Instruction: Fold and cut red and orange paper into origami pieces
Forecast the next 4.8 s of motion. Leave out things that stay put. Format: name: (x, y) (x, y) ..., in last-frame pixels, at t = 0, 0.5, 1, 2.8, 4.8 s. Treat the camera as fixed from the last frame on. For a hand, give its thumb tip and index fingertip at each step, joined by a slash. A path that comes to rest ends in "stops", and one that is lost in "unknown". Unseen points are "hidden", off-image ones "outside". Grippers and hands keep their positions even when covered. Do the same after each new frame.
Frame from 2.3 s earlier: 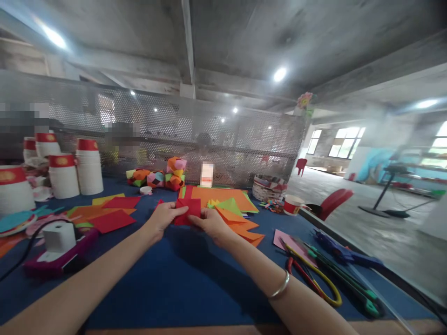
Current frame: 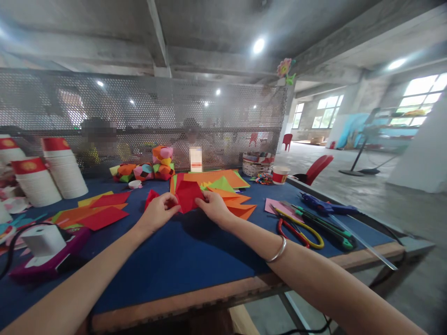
red origami paper: (189, 195) (188, 196) (188, 197) (186, 206) (182, 200)
left hand: (184, 206)/(177, 206) (181, 202)/(178, 199) (182, 205)/(184, 197) (180, 203)/(182, 200) (192, 206)/(181, 212)

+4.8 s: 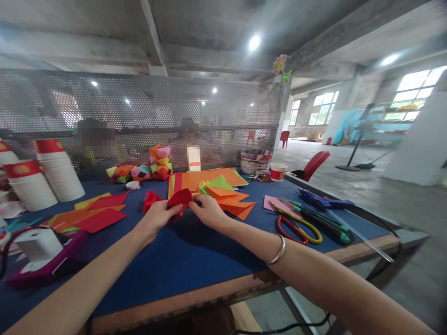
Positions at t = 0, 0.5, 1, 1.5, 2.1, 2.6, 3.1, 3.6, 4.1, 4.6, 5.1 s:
red origami paper: (180, 200) (183, 196) (178, 204) (172, 199) (167, 197) (169, 200) (165, 198) (164, 197) (158, 193) (151, 189) (151, 188)
red and yellow handled scissors: (295, 224) (295, 224) (295, 224) (295, 224) (295, 224) (295, 224) (295, 224) (290, 223) (207, 204) (181, 206) (179, 210)
left hand: (191, 205)/(180, 212) (192, 206)/(178, 216) (190, 208)/(182, 210) (187, 199)/(177, 202) (186, 202)/(179, 201) (189, 205)/(182, 202) (186, 203)/(179, 202) (185, 202)/(178, 201) (177, 193)/(173, 194) (170, 189)/(165, 189) (169, 190)/(166, 188)

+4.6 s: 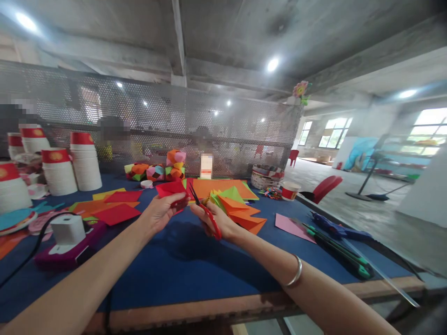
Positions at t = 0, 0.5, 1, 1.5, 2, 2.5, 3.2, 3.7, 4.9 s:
red origami paper: (171, 191) (172, 190) (173, 190) (173, 191) (174, 191) (176, 194) (193, 200) (199, 205) (200, 208)
red and yellow handled scissors: (205, 212) (202, 216) (203, 216) (203, 217) (203, 218) (242, 215) (317, 248) stops
left hand: (189, 194)/(184, 192) (188, 194)/(186, 192) (189, 195)/(187, 191) (189, 196)/(188, 192) (191, 196)/(188, 191) (192, 200)/(190, 198) (203, 214)/(197, 214) (205, 216)/(198, 216) (208, 220)/(199, 217)
right hand: (185, 206)/(196, 214) (183, 211)/(196, 219) (183, 211)/(199, 218) (183, 212)/(199, 220) (183, 214)/(198, 221) (230, 213)/(238, 216) (225, 210)/(221, 204) (202, 206)/(197, 209) (203, 211)/(201, 215)

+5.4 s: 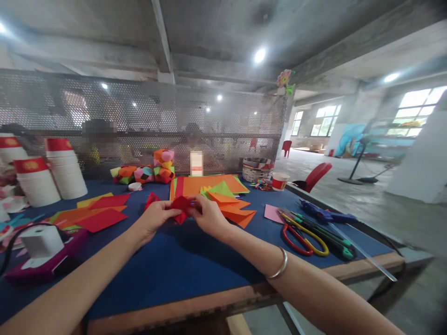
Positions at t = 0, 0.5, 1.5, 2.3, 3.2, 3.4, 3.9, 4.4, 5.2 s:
red origami paper: (181, 207) (178, 204) (190, 208) (183, 209) (182, 208) (185, 208) (187, 207) (186, 211) (183, 210)
right hand: (190, 211)/(184, 204) (184, 210)/(182, 212) (192, 213)/(190, 198) (186, 215)/(183, 222) (189, 210)/(186, 217) (191, 210)/(188, 216) (196, 210)/(188, 215) (191, 213)/(188, 218) (178, 217)/(195, 220)

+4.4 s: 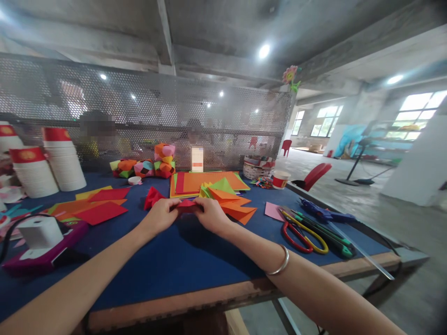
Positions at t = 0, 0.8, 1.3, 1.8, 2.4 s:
left hand: (185, 209)/(182, 216) (182, 205)/(190, 207) (180, 204)/(183, 210) (185, 209)/(185, 216) (184, 209)/(179, 217)
right hand: (192, 208)/(189, 213) (179, 212)/(196, 216) (186, 208)/(196, 214) (189, 212)/(187, 215) (192, 208)/(190, 212)

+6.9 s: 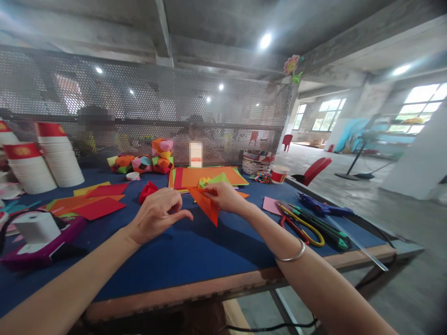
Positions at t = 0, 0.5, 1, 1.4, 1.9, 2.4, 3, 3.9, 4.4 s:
folded orange paper: (207, 204) (216, 201) (218, 233) (216, 237) (223, 235) (225, 238) (225, 236) (215, 244) (213, 245)
left hand: (196, 216)/(174, 215) (199, 231)/(175, 213) (199, 239)/(183, 213) (199, 234)/(184, 217) (201, 242)/(185, 220) (203, 248)/(189, 220) (201, 240)/(183, 209) (182, 191)/(167, 254) (179, 191)/(169, 257)
right hand: (203, 195)/(210, 202) (200, 190)/(196, 202) (183, 230)/(182, 229) (185, 226)/(183, 229) (186, 216)/(196, 220) (184, 233)/(186, 237) (191, 211)/(196, 217) (167, 217)/(170, 213) (174, 217)/(165, 221)

